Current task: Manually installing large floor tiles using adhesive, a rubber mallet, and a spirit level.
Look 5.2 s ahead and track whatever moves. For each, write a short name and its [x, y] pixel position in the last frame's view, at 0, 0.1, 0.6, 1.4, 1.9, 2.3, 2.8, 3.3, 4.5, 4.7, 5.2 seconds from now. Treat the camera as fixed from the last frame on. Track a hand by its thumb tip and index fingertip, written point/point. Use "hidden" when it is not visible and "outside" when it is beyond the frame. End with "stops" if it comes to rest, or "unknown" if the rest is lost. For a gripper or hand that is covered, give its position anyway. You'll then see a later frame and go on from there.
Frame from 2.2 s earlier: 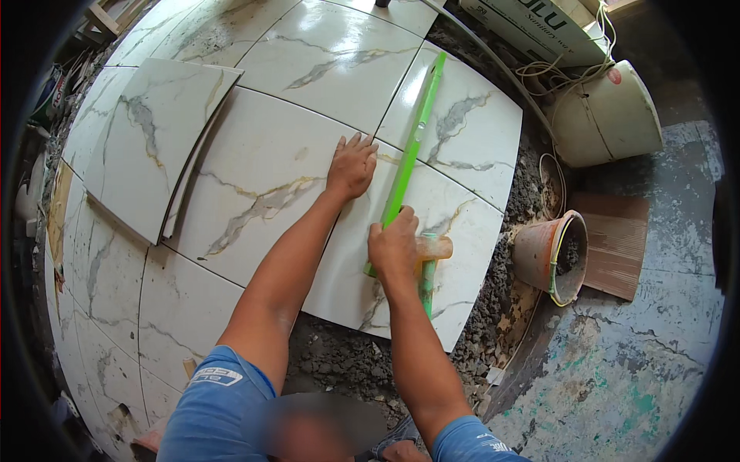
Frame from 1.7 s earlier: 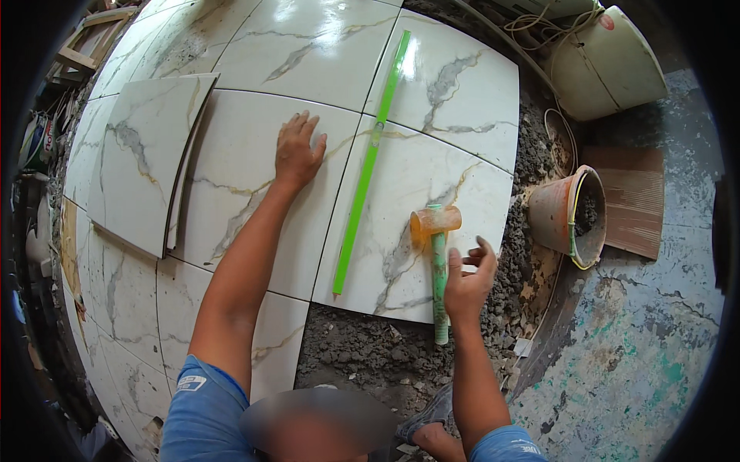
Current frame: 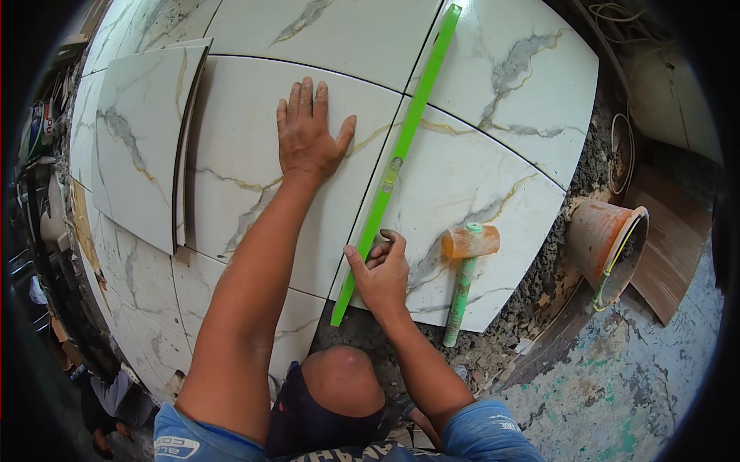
green spirit level: [394, 165] [396, 165] [396, 164] [395, 163] [395, 162] [395, 162] [394, 163] [395, 163] [376, 175] [377, 176] [387, 179]
right hand: [347, 251]/[383, 236] [350, 254]/[386, 239] [331, 339]/[364, 316] [330, 324]/[337, 312] [330, 321]/[335, 314] unknown

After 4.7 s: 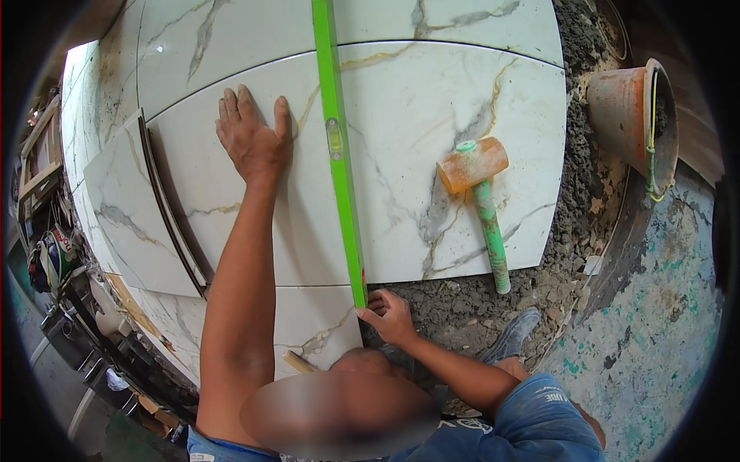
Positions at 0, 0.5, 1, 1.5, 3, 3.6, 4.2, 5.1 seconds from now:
green spirit level: [335, 141] [338, 140] [338, 140] [338, 140] [256, 159] [212, 165] stops
rubber mallet with green handle: [482, 199] [482, 199] [478, 199] [483, 184] [526, 255] [492, 200] [452, 128] [465, 172]
left hand: [282, 101]/[240, 86] [282, 99]/[242, 83] [328, 161]/[328, 127] [335, 165]/[331, 128] [274, 215]/[256, 209] [378, 91]/[343, 49] [361, 59]/[332, 24] unknown
right hand: [356, 311]/[367, 304] [369, 311]/[384, 298] [473, 248]/[485, 232] [467, 250]/[467, 237] [500, 293]/[501, 285] [473, 273]/[491, 245] [459, 198]/[477, 174] [487, 229]/[503, 198]

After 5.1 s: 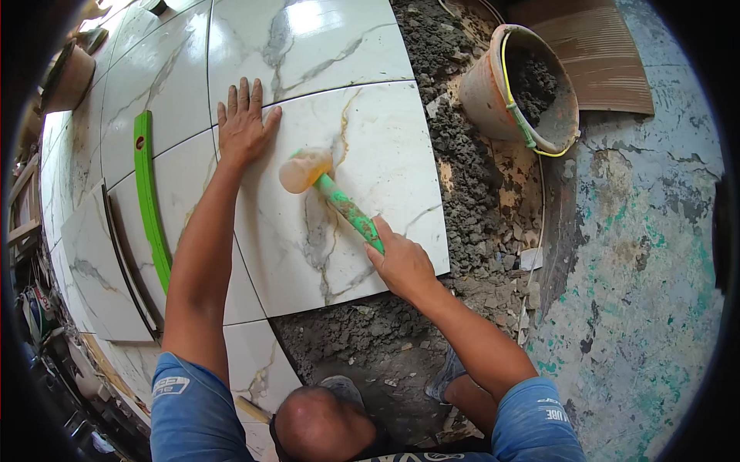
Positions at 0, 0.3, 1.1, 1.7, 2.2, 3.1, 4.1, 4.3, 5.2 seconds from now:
green spirit level: [149, 208] [149, 208] [149, 208] [149, 208] [149, 208] [175, 236] [411, 126] [395, 134] [416, 121]
rubber mallet with green handle: [335, 199] [411, 215] [419, 267] [520, 262] [502, 284] stops
right hand: [367, 244]/[379, 213] [418, 279]/[431, 250] [412, 321]/[425, 299] [507, 295]/[521, 288] [512, 330]/[523, 324] [386, 309]/[400, 284] [412, 263]/[434, 227] [408, 254]/[424, 216] [421, 247]/[450, 227]

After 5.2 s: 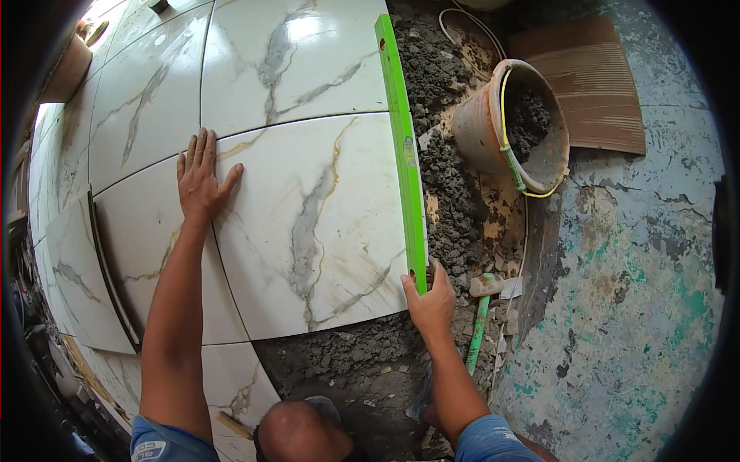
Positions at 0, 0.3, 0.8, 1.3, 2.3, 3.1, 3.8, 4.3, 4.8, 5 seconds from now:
green spirit level: [408, 154] [413, 144] [418, 145] [416, 146] [411, 151] [412, 153] [412, 153] [406, 148] [398, 152] [389, 157]
right hand: [404, 278]/[433, 259] [403, 292]/[432, 275] [402, 295]/[426, 280] [408, 294]/[420, 284] [408, 312]/[420, 305] [409, 311]/[419, 307] [410, 311]/[419, 306] [408, 303]/[422, 299] [410, 296]/[432, 285] [409, 282]/[434, 266]

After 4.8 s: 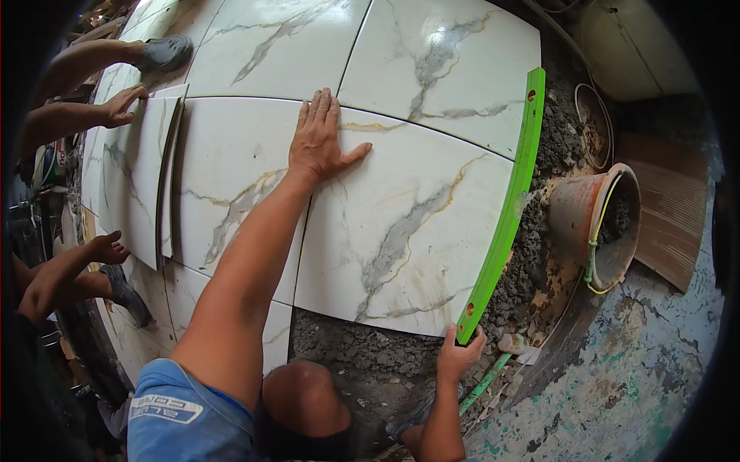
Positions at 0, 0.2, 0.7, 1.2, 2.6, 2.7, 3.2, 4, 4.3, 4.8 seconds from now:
green spirit level: [516, 206] [496, 220] [478, 243] [366, 247] [402, 254] [403, 254] [406, 264] [428, 283] stops
left hand: [366, 143]/[330, 95] [370, 144]/[334, 97] [328, 278]/[309, 240] [324, 322]/[300, 290] [319, 316]/[300, 287] [318, 316]/[299, 287] [315, 314]/[297, 285] [298, 331]/[289, 290] stops
right hand: [452, 326]/[474, 325] [459, 314]/[485, 310] [462, 306]/[477, 297] [424, 320]/[435, 307] [458, 319]/[465, 304] [459, 319]/[466, 303] [451, 324]/[466, 304] [445, 349]/[468, 322] [448, 351]/[469, 330] [455, 342]/[466, 338]

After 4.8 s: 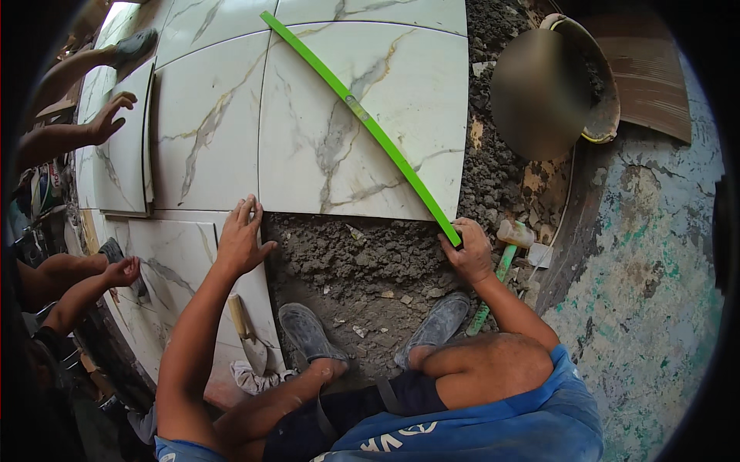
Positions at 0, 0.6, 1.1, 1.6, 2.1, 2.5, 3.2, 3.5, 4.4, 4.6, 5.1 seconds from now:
green spirit level: [360, 111] [360, 109] [366, 111] [409, 109] [536, 218] [548, 217] stops
rubber mallet with green handle: [504, 262] [504, 262] [504, 262] [504, 262] [504, 262] [504, 262] [502, 269] [515, 263] [364, 181] outside outside
left hand: [271, 246]/[257, 204] [273, 245]/[257, 203] [275, 243]/[257, 203] [273, 239]/[257, 201] [270, 239]/[257, 199] [249, 223]/[256, 204] [261, 200]/[267, 182] [286, 147]/[270, 117] [278, 146]/[274, 116] stops
right hand: [444, 235]/[455, 227] [445, 234]/[457, 228] [446, 233]/[457, 223] [487, 232]/[489, 223] [526, 326]/[524, 320] [518, 311]/[520, 309] [487, 286]/[503, 283] [501, 290]/[505, 286] [436, 163]/[424, 140] [419, 19]/[429, 19] [421, 30]/[431, 21]

